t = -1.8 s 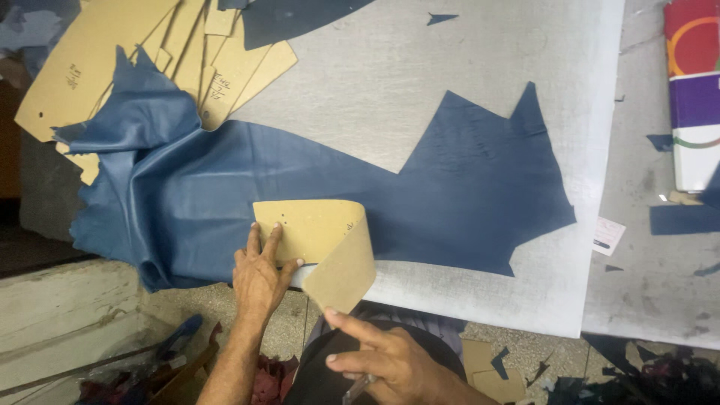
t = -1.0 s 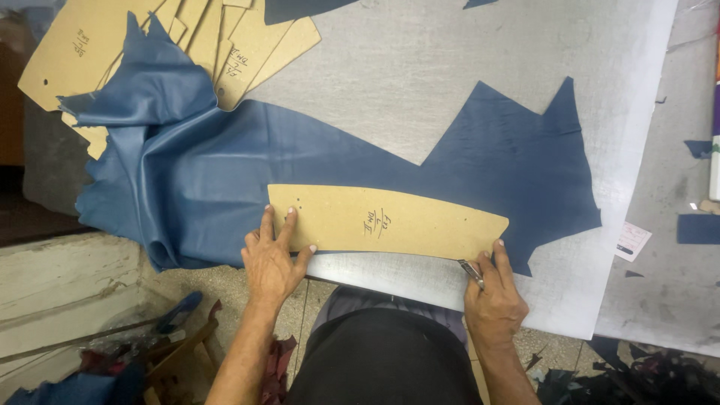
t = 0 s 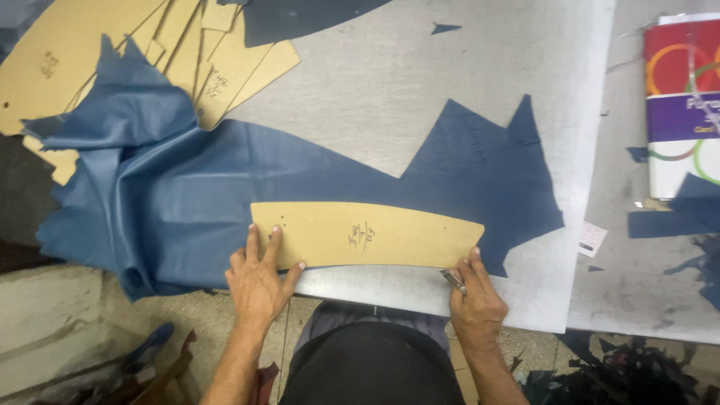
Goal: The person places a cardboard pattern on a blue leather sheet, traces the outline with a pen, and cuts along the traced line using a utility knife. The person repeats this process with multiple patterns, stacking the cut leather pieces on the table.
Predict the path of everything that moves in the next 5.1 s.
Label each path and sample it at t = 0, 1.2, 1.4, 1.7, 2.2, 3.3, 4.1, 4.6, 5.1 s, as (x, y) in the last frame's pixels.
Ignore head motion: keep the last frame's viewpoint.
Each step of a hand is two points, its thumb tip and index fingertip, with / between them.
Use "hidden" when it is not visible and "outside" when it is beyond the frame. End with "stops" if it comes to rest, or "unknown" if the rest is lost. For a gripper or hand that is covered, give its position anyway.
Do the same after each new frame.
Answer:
long curved cardboard pattern: (366, 235) (365, 231) (363, 232) (363, 234) (385, 244) (372, 235) (371, 232) (367, 235) (364, 236)
large blue leather sheet: (295, 172) (294, 174) (312, 172) (310, 174) (295, 212) (311, 172) stops
silver utility knife: (453, 280) (274, 125) (283, 120) (285, 124) (300, 185) (307, 193) (352, 205) (493, 227) (506, 232)
left hand: (302, 268)/(275, 230) (335, 253)/(315, 212) (337, 254)/(317, 214) (337, 257)/(318, 215) (346, 269)/(337, 246) (342, 260)/(318, 217) (335, 265)/(313, 214) (331, 266)/(307, 213) (436, 257)/(461, 231)
right hand: (455, 270)/(464, 262) (267, 140)/(270, 112) (283, 138)/(291, 130) (283, 141)/(297, 132) (288, 192)/(288, 187) (323, 198)/(307, 180) (375, 229)/(357, 199) (522, 245)/(501, 224) (530, 256)/(517, 231)

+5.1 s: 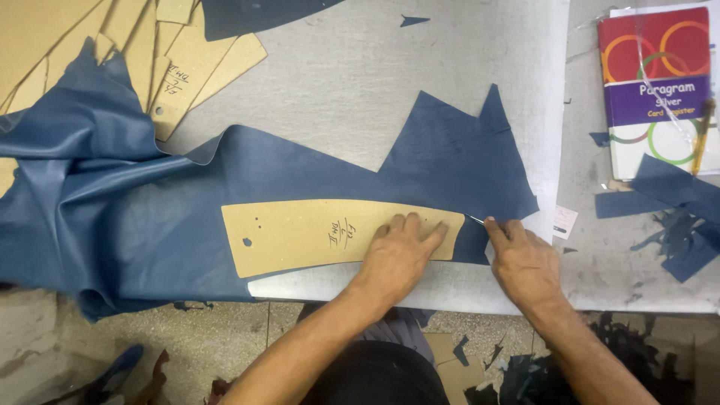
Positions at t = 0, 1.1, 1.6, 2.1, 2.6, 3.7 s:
long curved cardboard pattern: (342, 234) (363, 231) (372, 229) (374, 232) (368, 230) (352, 228)
silver utility knife: (480, 222) (347, 280) (243, 236) (246, 255) (266, 279) (465, 288)
left hand: (416, 250)/(439, 223) (316, 219)/(325, 216) (304, 209)/(307, 201) (297, 205)/(313, 209) (286, 237)/(324, 208) (246, 258)/(272, 197)
right hand: (504, 243)/(491, 220) (352, 298)/(358, 273) (251, 236)/(255, 216) (257, 255)/(258, 236) (302, 292)/(285, 275) (472, 288)/(476, 264)

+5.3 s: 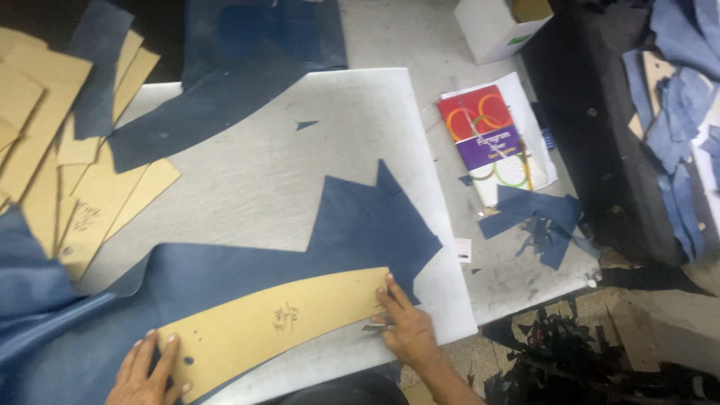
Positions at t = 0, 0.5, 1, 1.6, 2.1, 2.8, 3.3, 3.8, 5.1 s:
long curved cardboard pattern: (279, 320) (269, 325) (293, 313) (288, 316) (285, 316) (289, 314) (282, 320) (286, 317) outside
silver utility knife: (377, 326) (460, 237) stops
yellow pen: (526, 171) (527, 168) (435, 220) (219, 323) (237, 324) (291, 301) (540, 206) hidden (556, 201)
curved dark blue leather piece: (208, 109) (208, 109) (208, 109) (208, 109) (208, 109) (208, 109) (208, 109) (208, 109) (219, 129)
left hand: (190, 368)/(177, 328) (175, 350)/(161, 328) (178, 380)/(170, 338) (195, 365)/(189, 327) (195, 364)/(188, 326) (195, 371)/(184, 335) (192, 360)/(169, 319) (177, 368)/(152, 342) (159, 194)/(161, 171)
right hand: (382, 322)/(380, 291) (518, 187)/(524, 173) (415, 236)/(448, 196) (224, 326)/(222, 314) (232, 328)/(228, 316) (273, 316)/(273, 295) (532, 219)/(539, 213) (371, 291)/(379, 258) outside

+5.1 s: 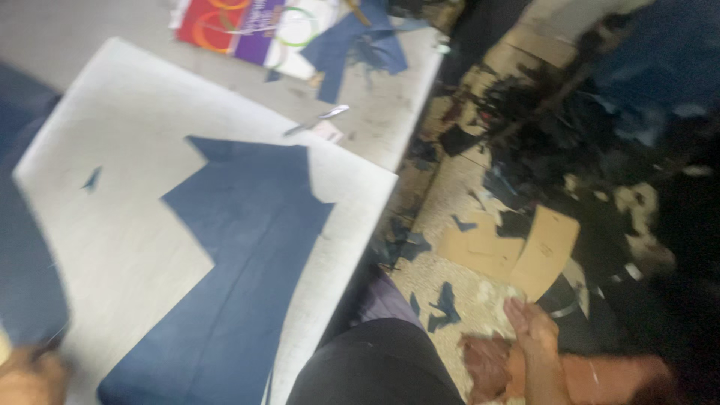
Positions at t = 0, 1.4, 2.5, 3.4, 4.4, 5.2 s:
large blue leather sheet: (186, 343) (186, 343) (186, 343) (186, 343) (211, 399) (212, 293)
curved dark blue leather piece: (25, 264) (253, 314) (232, 391) outside stops
left hand: (53, 358)/(33, 342) (308, 325)/(271, 305) (256, 314)/(245, 307) outside outside (296, 251)/(248, 229)
right hand: (530, 294)/(527, 287) (287, 231)/(274, 214) unknown

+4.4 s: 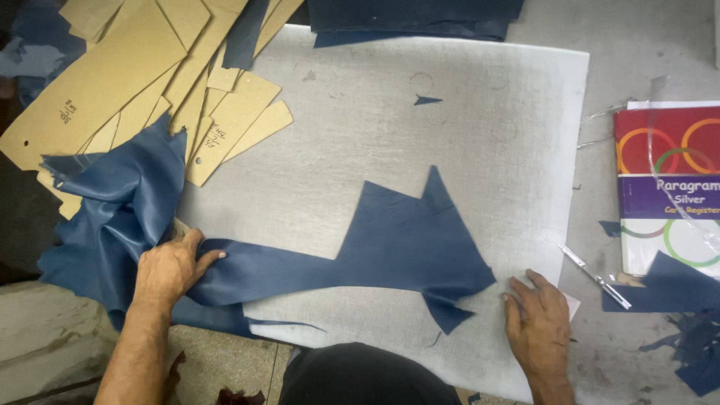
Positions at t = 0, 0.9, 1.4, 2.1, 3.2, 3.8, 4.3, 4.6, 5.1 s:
large blue leather sheet: (270, 270) (353, 247) (355, 235) (277, 278) (269, 272) (244, 250) (300, 274) (281, 268) (301, 285)
small cardboard pattern with size labels: (178, 230) (178, 230) (178, 230) (178, 230) (178, 230) (178, 230) (178, 230) (178, 230) (169, 255)
left hand: (222, 251)/(197, 245) (417, 302)/(425, 247) (415, 296)/(423, 246) (438, 318)/(442, 257) (317, 275)/(316, 232) (203, 251)/(193, 248) (314, 283)/(313, 270) (297, 271)/(300, 252) (141, 271)/(141, 259)
right hand: (507, 298)/(515, 281) (466, 270)/(475, 279) (468, 270)/(473, 280) (474, 267)/(483, 275) (362, 236)/(390, 197) unknown

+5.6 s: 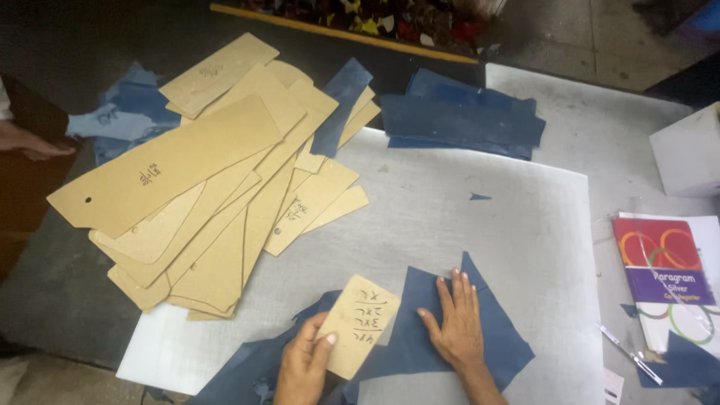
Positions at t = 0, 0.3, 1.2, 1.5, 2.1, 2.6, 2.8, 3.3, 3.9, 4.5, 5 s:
curved dark blue leather piece: (461, 119) (461, 119) (446, 129) (424, 118) (391, 246) (449, 241) (448, 243) (487, 236) (475, 149) (474, 119) (474, 119)
curved blue leather piece: hidden hidden hidden hidden hidden hidden hidden (466, 240) (446, 145) hidden hidden
small cardboard pattern with size labels: (358, 324) (366, 261) (353, 268) (353, 268) (410, 240) stops
left hand: (330, 335)/(331, 314) (358, 292)/(336, 256) (401, 296)/(376, 269) (379, 284)/(370, 271) (378, 240)/(381, 213) (381, 238)/(378, 230) (375, 235)/(361, 213) (428, 236)/(408, 225) (410, 130)/(404, 118) (425, 220)/(423, 210) unknown
right hand: (420, 308)/(443, 277) (416, 307)/(435, 277) (484, 113)/(485, 105) (408, 106)/(405, 100) (480, 218)/(481, 207) (545, 240)/(547, 235) (539, 243)/(541, 239) (543, 240)/(545, 236) (529, 163)/(525, 159) (537, 258)/(537, 253) (529, 333)/(531, 328)

